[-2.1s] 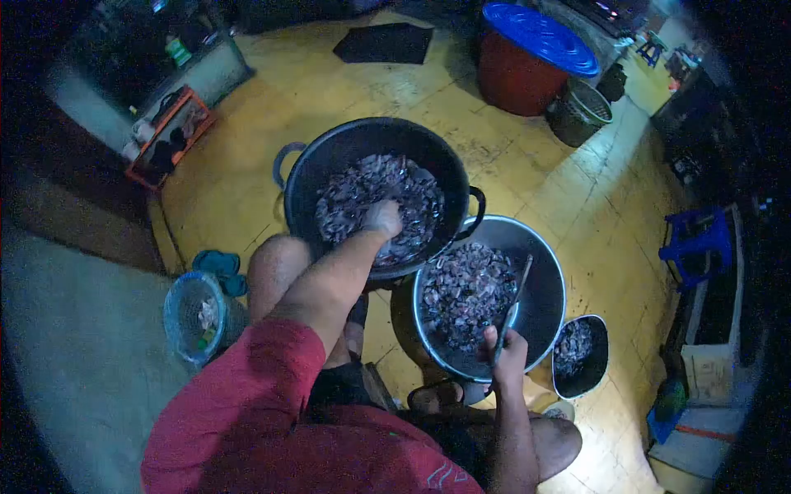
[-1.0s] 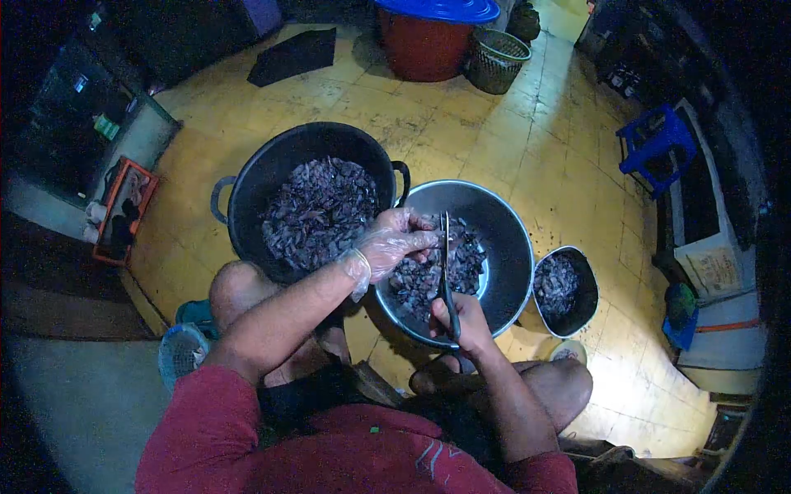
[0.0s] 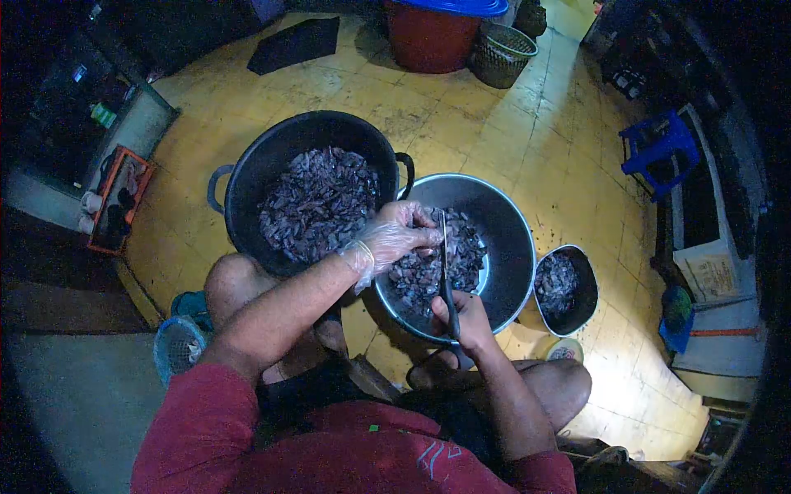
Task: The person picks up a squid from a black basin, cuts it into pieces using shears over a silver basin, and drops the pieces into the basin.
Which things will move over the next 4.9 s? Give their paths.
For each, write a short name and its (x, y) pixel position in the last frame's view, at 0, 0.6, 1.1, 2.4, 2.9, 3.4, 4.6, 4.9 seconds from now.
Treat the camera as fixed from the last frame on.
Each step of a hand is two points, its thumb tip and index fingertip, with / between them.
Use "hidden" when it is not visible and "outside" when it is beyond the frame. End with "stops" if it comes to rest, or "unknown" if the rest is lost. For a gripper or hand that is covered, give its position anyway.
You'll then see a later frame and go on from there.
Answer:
black-handled shears: (447, 284) (456, 278) (447, 285) (447, 288) (478, 268) (470, 271) (451, 281) (453, 281)
small purple squid: hidden hidden hidden hidden hidden (316, 214) (435, 222) (439, 229)
left hand: (439, 233)/(432, 229) (440, 242)/(438, 235) (438, 233)/(433, 227) (436, 236)/(431, 232) (432, 246)/(431, 239) (309, 212)/(309, 210) (431, 223)/(429, 217) (429, 232)/(431, 226)
right hand: (431, 302)/(439, 313) (437, 295)/(444, 312) (429, 302)/(438, 315) (425, 307)/(441, 316) (456, 280)/(459, 297) (449, 283)/(457, 296) (432, 300)/(444, 311) (435, 299)/(444, 311)

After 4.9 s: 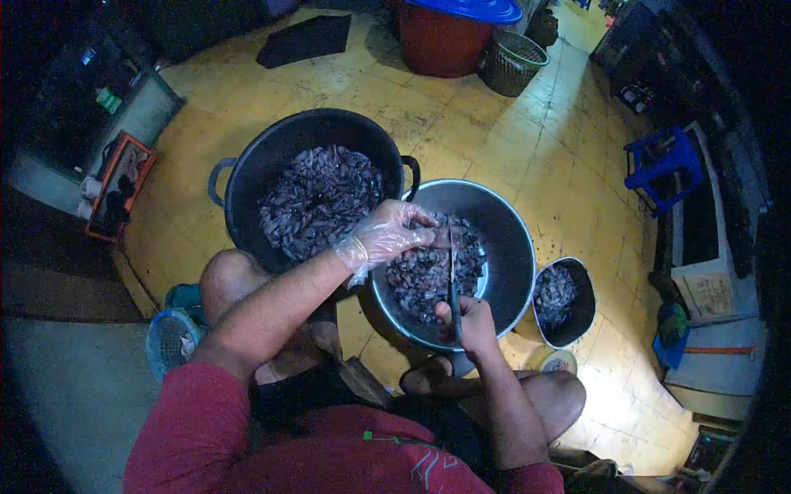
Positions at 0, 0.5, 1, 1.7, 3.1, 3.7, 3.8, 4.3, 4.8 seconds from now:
black-handled shears: (454, 289) (459, 284) (450, 294) (460, 285) (457, 289) (446, 293) (447, 295) (471, 277) (463, 285)
small purple squid: (442, 236) (443, 234) (446, 231) (446, 256) (440, 233) (445, 248) (442, 247) (441, 261) hidden
left hand: (433, 239)/(435, 233) (433, 238)/(430, 233) (434, 233)/(432, 227) (436, 262)/(433, 253) (435, 238)/(434, 230) (434, 261)/(433, 256) (434, 254)/(428, 255) (435, 275)/(438, 268) (344, 214)/(345, 213)
right hand: (435, 306)/(443, 319) (438, 302)/(446, 318) (432, 308)/(441, 322) (439, 303)/(443, 319) (439, 303)/(438, 309) (423, 313)/(436, 322) (425, 314)/(439, 324) (450, 298)/(461, 309) (443, 295)/(454, 309)

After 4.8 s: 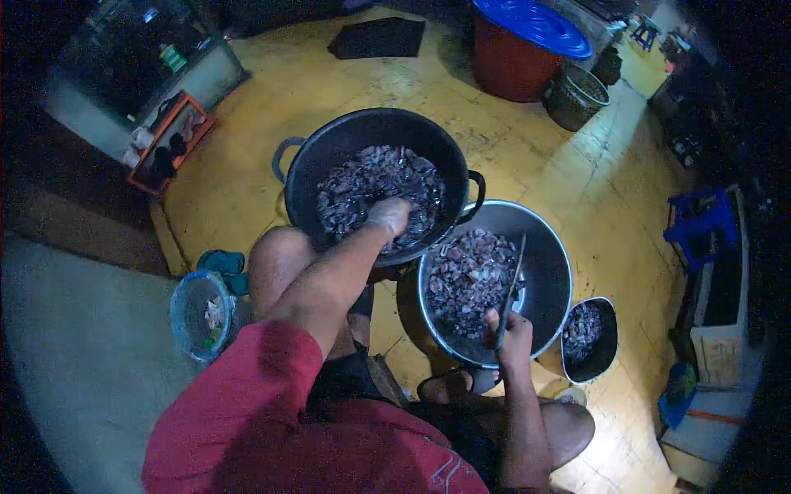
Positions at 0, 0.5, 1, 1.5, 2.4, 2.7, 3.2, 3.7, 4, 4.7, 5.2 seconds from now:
black-handled shears: (508, 304) (492, 310) (489, 312) (491, 306) (539, 297) (532, 296) (494, 309) (494, 307) (522, 300) (513, 299) (497, 304)
small purple squid: hidden (456, 200) (490, 258) (483, 244) (479, 269) (478, 274) (498, 265) (493, 271) (493, 272) hidden hidden
left hand: (402, 215)/(403, 214) (453, 206)/(450, 203) (487, 264)/(483, 261) (488, 260)/(486, 249) (445, 282)/(440, 280) (475, 283)/(474, 280) (495, 263)/(491, 253) (489, 272)/(485, 264) (491, 283)/(488, 272) (414, 201)/(411, 190) (460, 189)/(464, 182)
right hand: (488, 310)/(494, 325) (474, 316)/(480, 331) (471, 320)/(477, 336) (474, 319)/(473, 332) (521, 306)/(516, 321) (513, 307)/(509, 320) (479, 324)/(476, 333) (472, 326)/(483, 341) (498, 309)/(503, 325) (492, 311)/(495, 324) (478, 317)/(486, 329)

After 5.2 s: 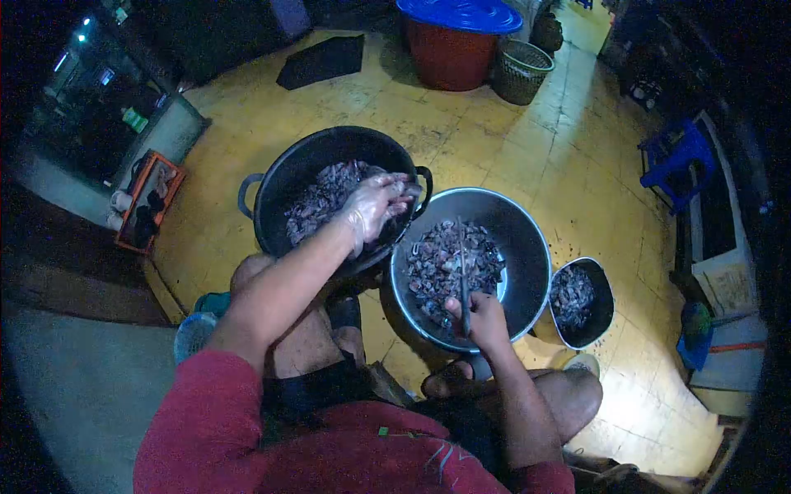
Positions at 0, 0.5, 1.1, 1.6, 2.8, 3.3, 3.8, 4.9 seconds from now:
black-handled shears: (465, 287) (466, 285) (471, 282) (462, 290) (483, 281) (477, 278) (473, 281) (457, 290)
small purple squid: (409, 189) (456, 234) (450, 235) (449, 234) hidden hidden hidden hidden
small purple squid: hidden hidden hidden hidden hidden hidden (368, 228) (446, 238)
left hand: (403, 186)/(407, 179) (452, 237)/(451, 227) (447, 238)/(442, 234) (447, 236)/(440, 235) (357, 245)/(354, 240) (369, 244)/(367, 241) (371, 231)/(367, 228) (439, 242)/(438, 241)
right hand: (447, 303)/(461, 314) (447, 301)/(450, 312) (450, 301)/(462, 316) (442, 309)/(459, 322) (461, 295)/(475, 304) (456, 295)/(472, 309) (455, 296)/(468, 306) (441, 308)/(445, 311)

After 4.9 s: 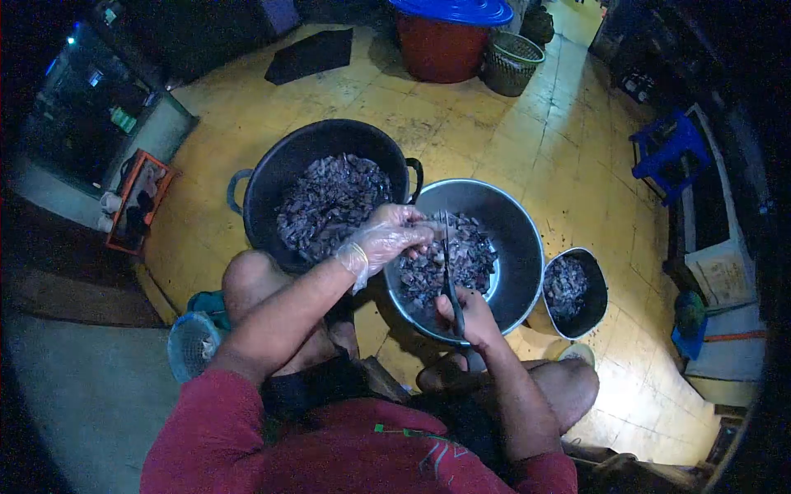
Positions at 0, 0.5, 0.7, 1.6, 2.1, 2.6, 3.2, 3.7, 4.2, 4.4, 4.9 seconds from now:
black-handled shears: (450, 282) (454, 278) (454, 278) (466, 277) (452, 281) (456, 280) (450, 282) (476, 271) (469, 273) (466, 273) (449, 281)
small purple squid: (438, 230) (432, 216) (441, 220) (443, 224) (444, 231) (444, 226) (446, 238) (442, 265) hidden hidden hidden
left hand: (431, 234)/(430, 232) (434, 215)/(428, 209) (435, 217)/(430, 209) (439, 223)/(435, 220) (445, 234)/(436, 234) (439, 229)/(435, 226) (442, 235)/(433, 235) (441, 267)/(438, 257) (346, 239)/(345, 235) (349, 234)/(346, 230) (416, 205)/(416, 202)
right hand: (434, 301)/(439, 303) (434, 303)/(451, 309) (434, 302)/(450, 310) (442, 295)/(447, 297) (432, 303)/(448, 312) (438, 298)/(448, 307) (429, 303)/(449, 314) (452, 284)/(464, 297) (449, 287)/(465, 302) (445, 287)/(464, 303) (432, 301)/(443, 306)

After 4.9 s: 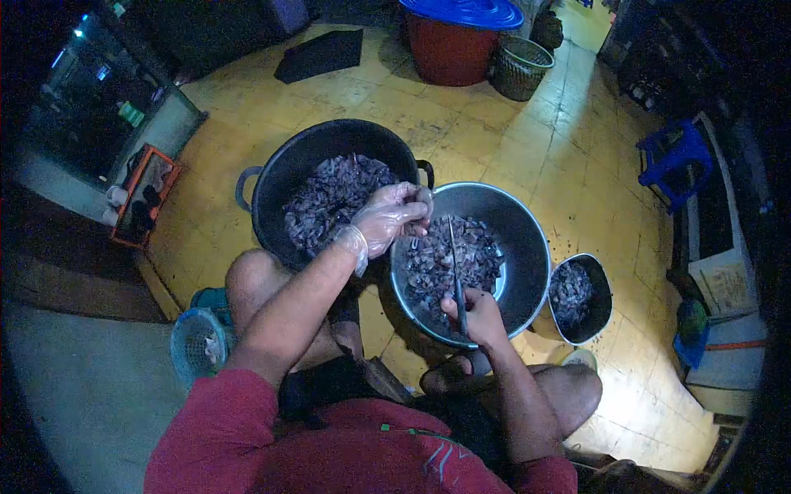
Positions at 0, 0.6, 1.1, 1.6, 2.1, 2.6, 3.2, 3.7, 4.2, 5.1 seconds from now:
black-handled shears: (457, 284) (458, 283) (466, 279) (456, 287) (476, 280) (481, 276) (465, 282) (458, 284) (466, 280) (460, 283)
small purple squid: (424, 204) (451, 234) (448, 240) (449, 228) (454, 255) hidden hidden hidden hidden hidden
small purple squid: hidden hidden hidden hidden hidden hidden (386, 200) (454, 234) (451, 241) (450, 243)
left hand: (428, 207)/(428, 204) (447, 239)/(438, 231) (445, 249)/(437, 242) (442, 233)/(435, 230) (449, 266)/(450, 257) (358, 229)/(360, 226) (388, 200)/(380, 202) (444, 230)/(438, 224) (444, 242)/(442, 234) (444, 248)/(441, 239)
right hand: (440, 303)/(451, 309) (442, 303)/(451, 312) (446, 300)/(458, 310) (439, 307)/(455, 317) (456, 296)/(470, 304) (460, 286)/(468, 295) (448, 294)/(460, 303) (442, 302)/(448, 311) (446, 301)/(460, 310) (442, 299)/(455, 317)

